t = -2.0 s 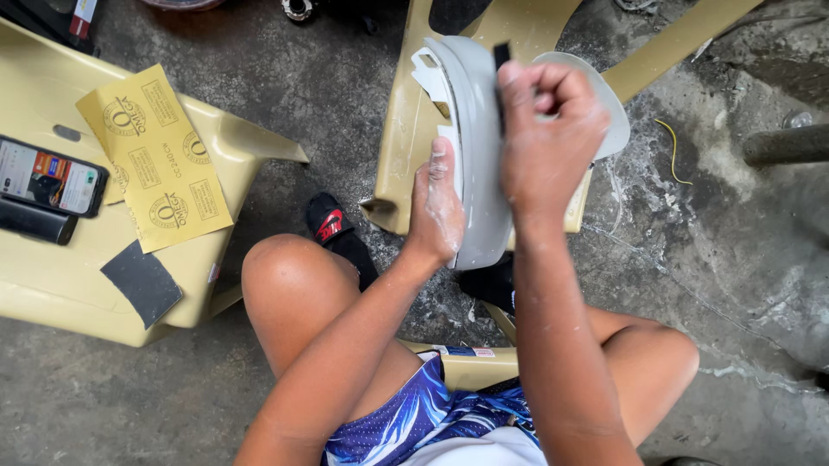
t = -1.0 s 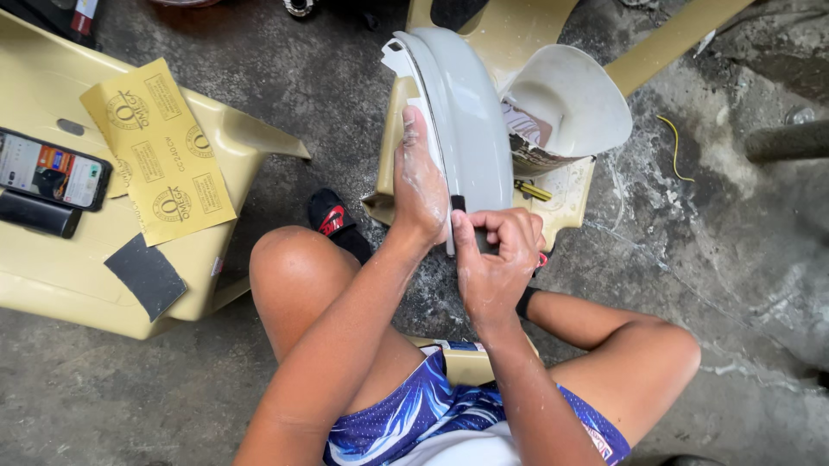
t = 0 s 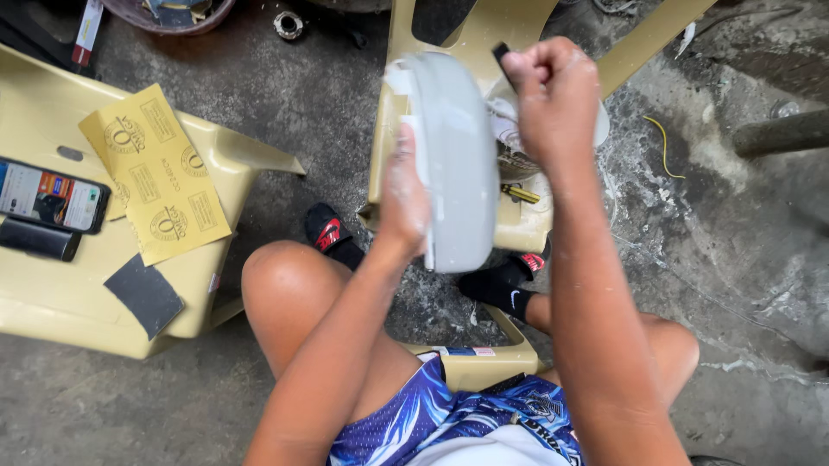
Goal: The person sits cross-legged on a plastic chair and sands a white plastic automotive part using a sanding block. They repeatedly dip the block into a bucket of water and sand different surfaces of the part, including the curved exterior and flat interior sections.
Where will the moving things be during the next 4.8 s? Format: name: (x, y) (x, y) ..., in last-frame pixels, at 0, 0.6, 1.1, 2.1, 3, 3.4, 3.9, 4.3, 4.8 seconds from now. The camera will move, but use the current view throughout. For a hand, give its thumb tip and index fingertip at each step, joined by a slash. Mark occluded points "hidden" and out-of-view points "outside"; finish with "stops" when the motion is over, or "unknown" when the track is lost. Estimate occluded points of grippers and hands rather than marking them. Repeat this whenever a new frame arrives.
light gray curved plastic automotive part: (453, 160) (358, 118) (347, 110) (475, 134) (468, 208) (480, 149) (486, 146) (478, 164) (461, 219)
small folded black sandpaper with yellow backing: (503, 57) (418, 85) (433, 134) (508, 194) (474, 173) (473, 176) (475, 170) (485, 190) (477, 198)
left hand: (399, 127)/(454, 118) (288, 85)/(351, 72) (276, 85)/(335, 70) (510, 201)/(469, 114) (472, 180)/(450, 180) (480, 186)/(465, 188) (470, 193)/(475, 195) (493, 210)/(475, 195) (464, 185)/(463, 192)
right hand: (510, 54)/(525, 73) (395, 73)/(403, 42) (446, 112)/(438, 99) (517, 190)/(522, 171) (498, 193)/(506, 175) (489, 200)/(494, 189) (476, 220)/(491, 188) (497, 203)/(497, 189) (476, 215)/(479, 199)

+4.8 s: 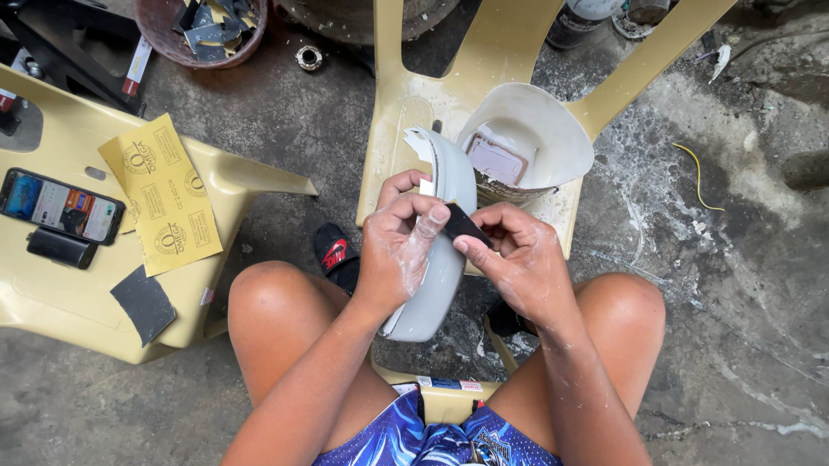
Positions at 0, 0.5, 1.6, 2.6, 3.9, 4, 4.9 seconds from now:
light gray curved plastic automotive part: (443, 246) (417, 221) (436, 184) (447, 188) (444, 196) stops
small folded black sandpaper with yellow backing: (462, 225) (511, 145) (465, 236) (460, 218) (449, 247) (461, 219) (449, 240)
left hand: (446, 212)/(448, 219) (383, 167)/(344, 141) (391, 177)/(444, 188) (410, 183)/(462, 201) (408, 182)/(452, 201) (417, 172)/(460, 197) (404, 178)/(447, 192)
right hand: (464, 243)/(467, 226) (517, 149)/(519, 137) (460, 242)/(483, 230) (453, 227)/(477, 213) (449, 227)/(469, 214) (452, 226)/(473, 216) (451, 232)/(470, 224)

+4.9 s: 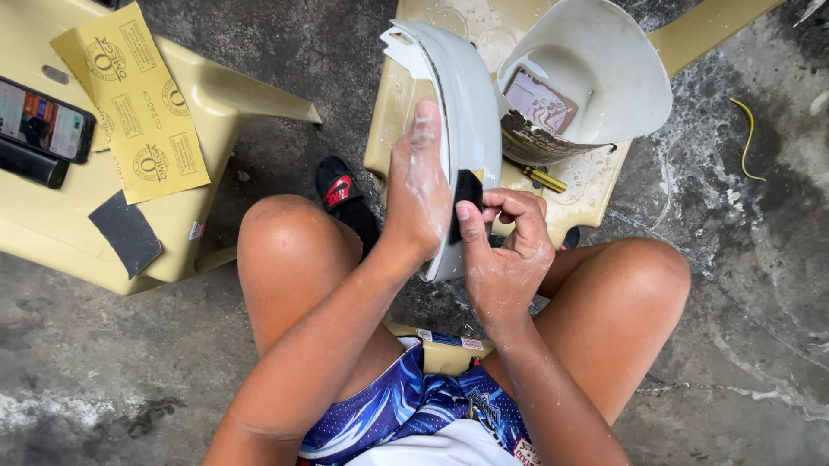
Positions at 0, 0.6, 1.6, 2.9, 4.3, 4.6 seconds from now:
light gray curved plastic automotive part: (466, 140) (477, 123) (480, 131) (480, 115) (495, 118) (428, 168)
small folded black sandpaper with yellow backing: (468, 194) (475, 188) (495, 168) (487, 198) (500, 199) (543, 204)
left hand: (424, 116)/(472, 137) (435, 116)/(480, 139) (449, 123)/(485, 154) (436, 142)/(471, 157) (448, 141)/(493, 157) (369, 80)/(414, 84)
right hand: (471, 186)/(494, 178) (468, 198)/(501, 178) (484, 175)/(526, 139) (482, 204)/(496, 189) (487, 197)/(500, 191) (549, 185)/(558, 178)

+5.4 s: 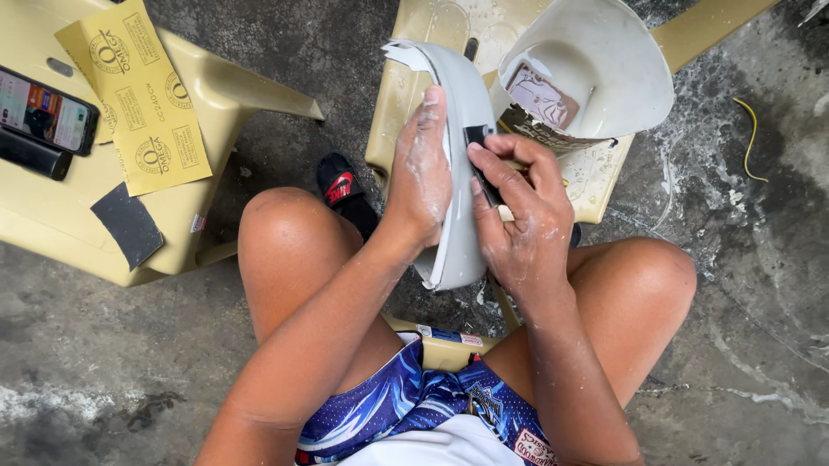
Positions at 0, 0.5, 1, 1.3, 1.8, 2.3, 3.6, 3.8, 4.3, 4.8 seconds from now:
light gray curved plastic automotive part: (459, 158) (456, 140) (469, 164) (464, 161) (446, 135) (449, 106) (465, 130) (466, 118) (493, 123) (479, 143)
small folded black sandpaper with yellow backing: (478, 145) (467, 158) (484, 116) (481, 121) (452, 156) (459, 172) (467, 184) (494, 177) (519, 139) (462, 117)
yellow and black handled screwdriver: (545, 174) (545, 174) (545, 174) (545, 174) (545, 174) (545, 174) (537, 215) (539, 190) (578, 133) (541, 128)
left hand: (425, 91)/(471, 105) (425, 96)/(466, 108) (457, 109)/(486, 132) (445, 98)/(474, 125) (422, 100)/(448, 102) (449, 106)/(462, 95) (461, 139)/(462, 112) (456, 114)/(474, 109) (514, 168)/(501, 147) (444, 97)/(481, 117)
right hand: (478, 194)/(477, 155) (482, 213)/(461, 161) (486, 196)/(470, 139) (481, 211)/(465, 154) (468, 222)/(444, 158) (442, 222)/(446, 165) (487, 221)/(522, 205) (500, 184)/(517, 187) (541, 153)/(551, 157) (576, 164)/(565, 127)

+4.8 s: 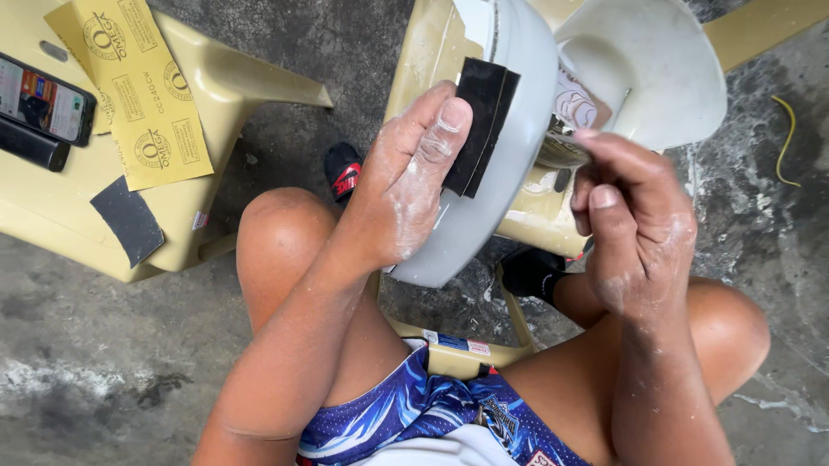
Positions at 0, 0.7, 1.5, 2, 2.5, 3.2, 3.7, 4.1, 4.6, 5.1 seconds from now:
light gray curved plastic automotive part: (499, 155) (478, 283) (493, 258) (493, 263) (493, 263) (495, 262) (496, 265) (492, 266) stops
small folded black sandpaper with yellow backing: (481, 127) (546, 189) (516, 197) (523, 199) (526, 203) (527, 202) (528, 202) (532, 191) (530, 185) (529, 182)
yellow and black handled screwdriver: (567, 140) (542, 180) (515, 224) (517, 227) hidden hidden hidden (492, 257) (487, 256) (485, 254)
left hand: (463, 106)/(502, 124) (533, 165)/(564, 196) (499, 166)/(532, 180) (509, 168)/(553, 186) (512, 169)/(552, 193) (514, 171)/(546, 200) (514, 174)/(552, 194) (512, 163)/(532, 191) (502, 159)/(518, 156) (505, 157)/(533, 171)
right hand: (603, 179)/(593, 138) (583, 234)/(574, 212) (552, 239)/(538, 214) (551, 241)/(540, 215) (555, 236)/(544, 210) (551, 237)/(543, 215) (547, 243)/(538, 218) (533, 279)/(520, 244) (524, 277)/(514, 245) (527, 273)/(512, 241)

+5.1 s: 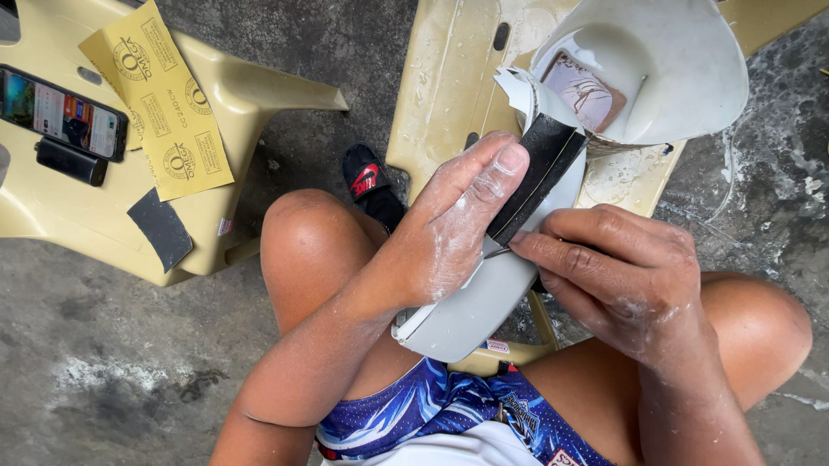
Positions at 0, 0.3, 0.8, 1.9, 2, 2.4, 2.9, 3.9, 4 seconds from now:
right hand: (541, 271)/(523, 239) (535, 266)/(519, 239) (536, 268)/(517, 241) (535, 273)/(515, 242) (533, 278)/(513, 248) (533, 272)/(508, 243) stops

